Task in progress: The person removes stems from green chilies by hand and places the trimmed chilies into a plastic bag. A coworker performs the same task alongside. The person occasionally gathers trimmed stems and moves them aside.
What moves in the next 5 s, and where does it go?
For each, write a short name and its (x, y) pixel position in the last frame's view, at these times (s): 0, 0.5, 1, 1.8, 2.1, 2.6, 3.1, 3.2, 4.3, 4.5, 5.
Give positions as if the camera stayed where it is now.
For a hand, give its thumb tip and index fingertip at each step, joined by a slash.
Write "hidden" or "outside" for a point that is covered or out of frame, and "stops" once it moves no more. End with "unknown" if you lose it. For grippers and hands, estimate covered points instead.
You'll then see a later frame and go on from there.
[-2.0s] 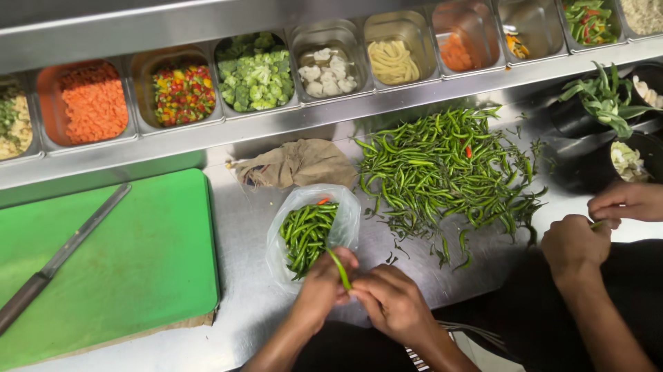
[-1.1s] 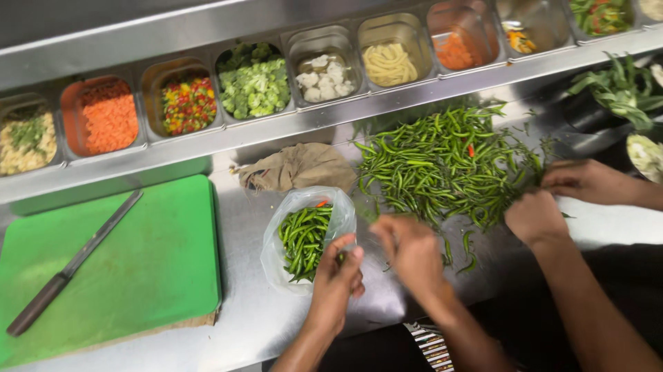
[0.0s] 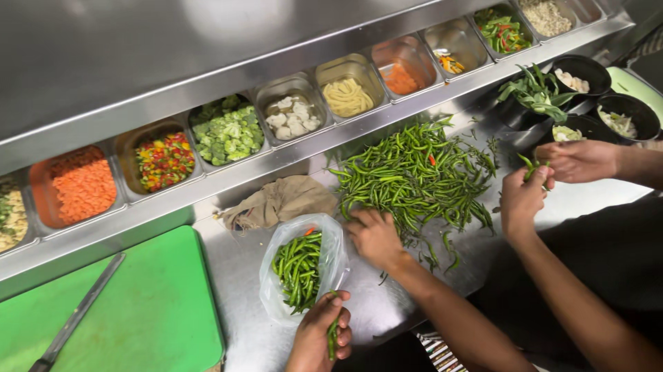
handful of green chilies: (333, 333) (338, 338) (350, 311) (358, 305) (366, 305) (363, 302) (365, 307) (366, 306) (368, 312) (369, 313) (363, 305)
left hand: (338, 299)/(345, 298) (342, 304)/(350, 305) (356, 280)/(359, 278) (359, 278)/(365, 276) (363, 271)/(373, 275) (360, 276)/(366, 287) (362, 278)/(368, 278) (364, 279)/(368, 279) (367, 290)/(372, 286) (372, 292)/(375, 282) (356, 278)/(362, 285)
right hand: (351, 228)/(343, 215) (363, 222)/(363, 198) (381, 210)/(384, 204) (376, 236)/(371, 222) (377, 234)/(378, 229) (383, 290)/(379, 284) (377, 256)/(372, 247) (381, 266)/(366, 252) (386, 240)/(378, 228) (374, 238)/(369, 231) (379, 291)/(374, 290)

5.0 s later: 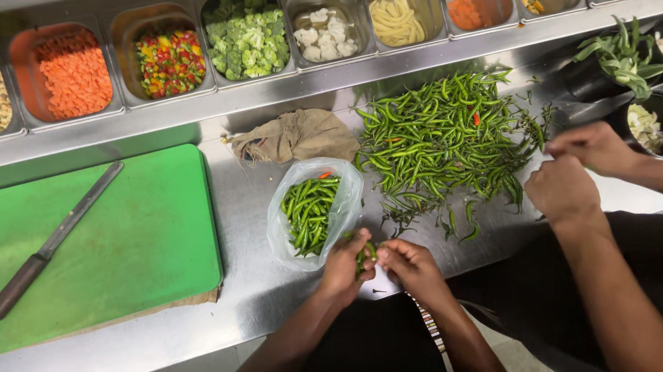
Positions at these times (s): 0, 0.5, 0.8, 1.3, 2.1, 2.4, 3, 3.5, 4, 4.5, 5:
handful of green chilies: (363, 256) (366, 260) (366, 245) (370, 259) (371, 248) (361, 278) (355, 274) (364, 281) (354, 269) (346, 289) (359, 271)
left hand: (361, 229)/(366, 237) (369, 238)/(375, 230) (374, 229)/(376, 229) (370, 238)/(378, 240) (369, 217)/(376, 227) (361, 253)/(371, 254) (356, 250)/(360, 256) (371, 253)/(376, 254) (358, 242)/(361, 253) (350, 261)/(353, 268) (360, 241)/(367, 252)
right hand: (383, 247)/(378, 244) (408, 206)/(409, 196) (389, 247)/(393, 240) (409, 210)/(411, 198) (411, 214)/(413, 199) (380, 240)/(376, 223) (382, 261)/(380, 254) (432, 219)/(435, 210) (377, 274)/(375, 271) (387, 235)/(396, 210) (369, 271)/(369, 265)

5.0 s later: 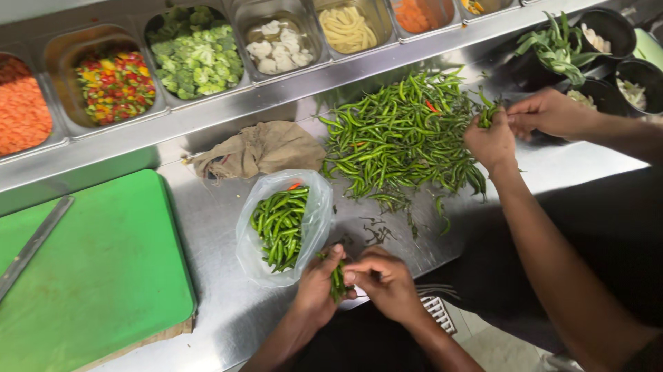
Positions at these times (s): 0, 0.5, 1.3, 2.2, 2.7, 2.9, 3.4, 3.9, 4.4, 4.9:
handful of green chilies: (338, 277) (339, 284) (345, 290) (349, 278) (360, 256) (356, 269) (351, 282) (333, 234) (334, 243) (332, 256)
left hand: (335, 247)/(344, 256) (337, 252)/(342, 260) (349, 254)/(354, 258) (351, 254)/(355, 256) (371, 240)/(372, 239) (366, 245)/(367, 244) (354, 260)/(356, 260) (344, 222)/(342, 215) (342, 214)/(342, 225) (333, 236)/(336, 233)
right hand: (348, 276)/(347, 269) (363, 161)/(369, 164) (297, 228)/(290, 223) (440, 216)/(443, 208) (390, 252)/(388, 238) (380, 271)/(378, 268) (383, 185)/(392, 181) (356, 221)/(353, 208) (361, 232)/(359, 228) (356, 229)/(352, 219)

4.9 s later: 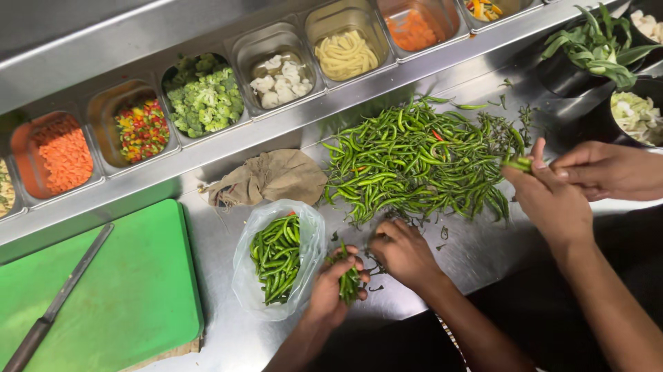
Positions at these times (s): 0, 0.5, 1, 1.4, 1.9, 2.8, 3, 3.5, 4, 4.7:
handful of green chilies: (348, 278) (361, 285) (352, 279) (344, 260) (340, 257) (354, 278) (356, 271) (352, 264) (363, 264) (352, 259)
left hand: (349, 257)/(353, 255) (358, 249)/(368, 267) (354, 254)/(358, 263) (363, 257)/(354, 246) (350, 249)/(351, 241) (353, 253)/(359, 260) (355, 251)/(359, 252) (354, 244)/(357, 246) (357, 237)/(368, 248) (358, 239)/(356, 239)
right hand: (374, 251)/(370, 240) (376, 261)/(377, 253) (334, 208)/(324, 190) (365, 237)/(368, 225) (369, 257)/(369, 254) (370, 214)/(361, 206) (374, 204)/(369, 198) (390, 227)/(376, 214) (379, 252)/(376, 247) (374, 242)/(371, 233)

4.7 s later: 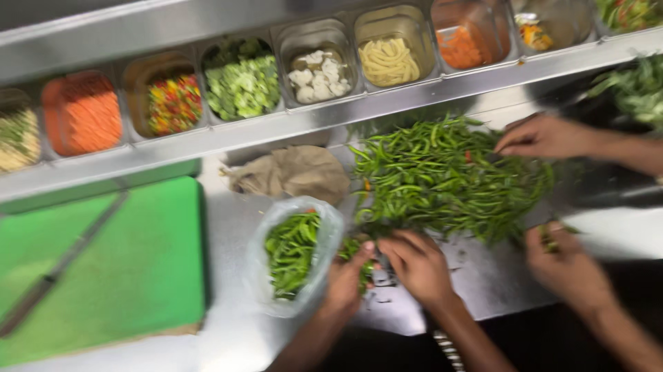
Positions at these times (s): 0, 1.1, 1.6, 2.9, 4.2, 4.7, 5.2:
handful of green chilies: (359, 263) (367, 278) (361, 282) (342, 274) (355, 278) stops
left hand: (369, 245)/(366, 244) (369, 250)/(374, 257) (368, 261)/(376, 263) (343, 252)/(347, 255) (361, 259)/(361, 261) (375, 268)/(373, 254) (367, 262)/(366, 260)
right hand: (386, 250)/(384, 241) (394, 242)/(392, 229) (377, 286)/(378, 276) (372, 284)/(367, 273) (396, 246)/(396, 236) (381, 262)/(374, 257) (383, 270)/(382, 259)

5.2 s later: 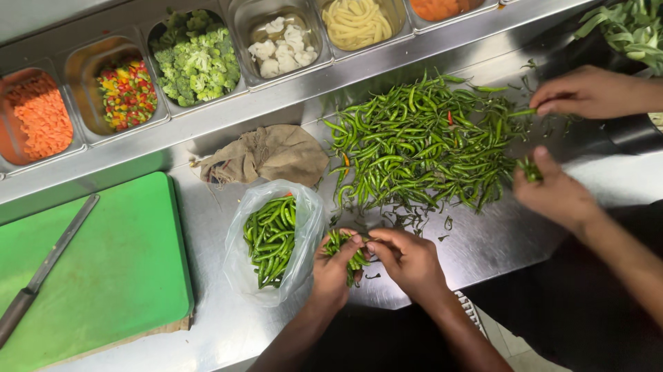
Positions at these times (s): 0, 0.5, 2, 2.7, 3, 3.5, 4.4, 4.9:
left hand: (356, 238)/(355, 236) (345, 237)/(344, 235) (349, 238)/(343, 235) (348, 232)/(346, 223) (355, 237)/(354, 229) unknown
right hand: (372, 245)/(370, 234) (414, 197)/(409, 182) (406, 213)/(395, 194) (371, 231)/(368, 223) (408, 198)/(401, 187) (418, 171)/(423, 169) (427, 208)/(422, 192) (428, 206)/(429, 194)

